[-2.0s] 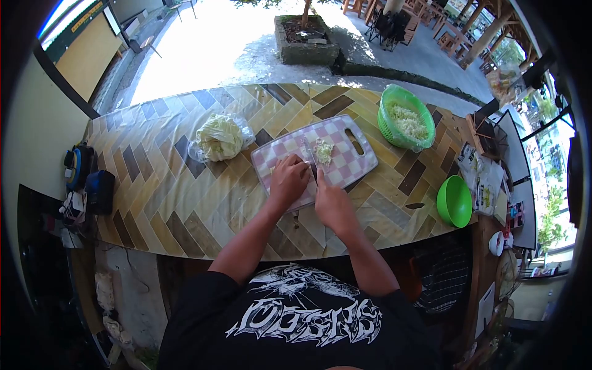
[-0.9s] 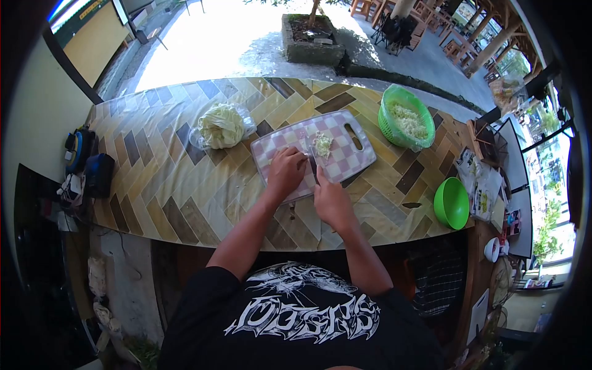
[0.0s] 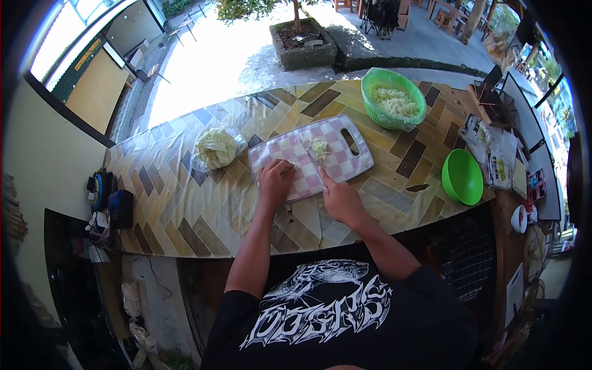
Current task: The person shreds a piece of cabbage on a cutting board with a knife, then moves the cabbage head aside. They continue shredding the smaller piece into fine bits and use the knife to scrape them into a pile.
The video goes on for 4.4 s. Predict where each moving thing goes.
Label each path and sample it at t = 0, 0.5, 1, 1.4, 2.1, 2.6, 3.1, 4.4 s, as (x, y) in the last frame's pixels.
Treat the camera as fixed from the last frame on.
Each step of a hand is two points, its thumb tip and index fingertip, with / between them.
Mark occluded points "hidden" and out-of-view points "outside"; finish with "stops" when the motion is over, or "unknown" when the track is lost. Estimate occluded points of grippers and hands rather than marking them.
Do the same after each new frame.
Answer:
kitchen knife: (314, 159) (294, 163) stops
right hand: (324, 190)/(321, 167) (307, 197)/(304, 170) (307, 194)/(306, 167) (306, 196)/(305, 168) (303, 193)/(305, 169) stops

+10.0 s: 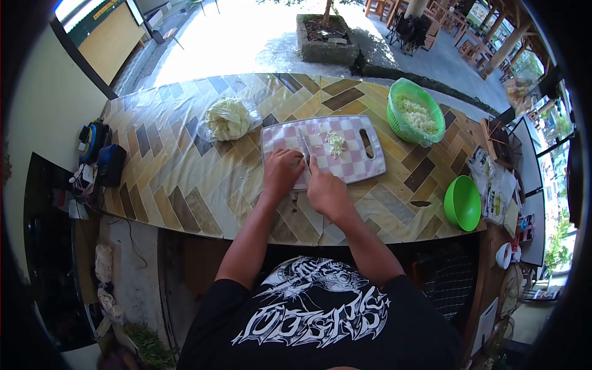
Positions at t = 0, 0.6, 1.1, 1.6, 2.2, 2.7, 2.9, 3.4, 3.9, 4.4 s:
kitchen knife: (306, 151) (302, 150) (331, 146) (311, 147) (307, 150) stops
right hand: (314, 183)/(316, 155) (308, 187)/(310, 158) (336, 179)/(338, 156) (320, 183)/(320, 158) (314, 185)/(316, 161) stops

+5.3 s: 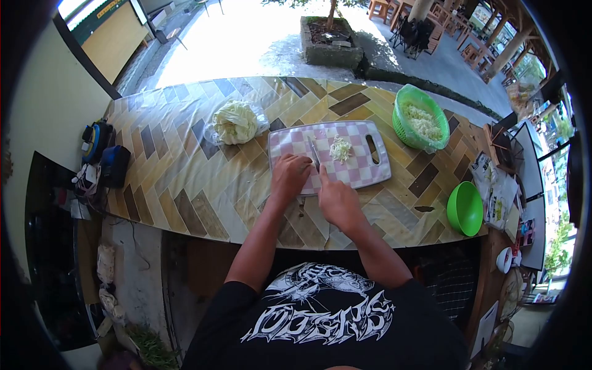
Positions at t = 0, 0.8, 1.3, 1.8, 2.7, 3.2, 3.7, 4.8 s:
right hand: (326, 190)/(325, 163) (323, 186)/(324, 161) (323, 185)/(324, 159) (321, 186)/(323, 160) (320, 186)/(322, 161) (321, 185)/(322, 160) (315, 189)/(321, 165) (314, 183)/(319, 159)

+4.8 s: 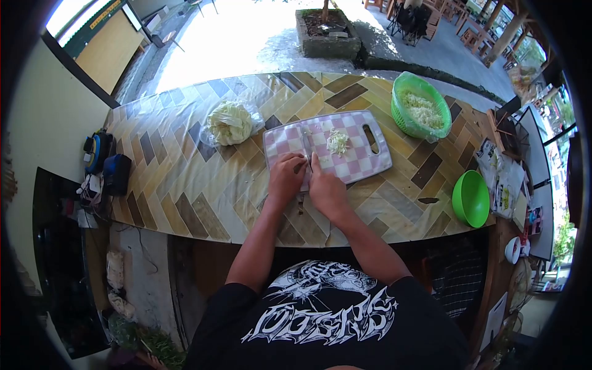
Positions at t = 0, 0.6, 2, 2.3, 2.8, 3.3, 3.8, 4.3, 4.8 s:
kitchen knife: (308, 147) (307, 149) (327, 153) (316, 168) (327, 158) (316, 157) (307, 158) stops
right hand: (312, 179)/(317, 155) (313, 181)/(316, 154) (338, 188)/(336, 160) (329, 203)/(325, 174) (337, 192)/(336, 168) (325, 191)/(324, 164) (318, 196)/(316, 166) (321, 190)/(321, 162) (323, 193)/(322, 164)

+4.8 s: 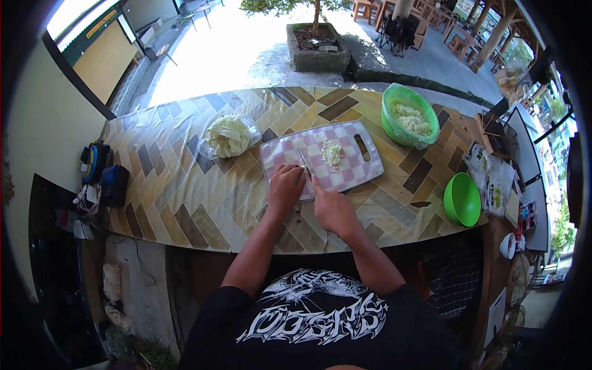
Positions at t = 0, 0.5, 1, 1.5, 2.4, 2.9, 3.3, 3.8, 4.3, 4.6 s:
right hand: (320, 201)/(318, 173) (313, 197)/(314, 173) stops

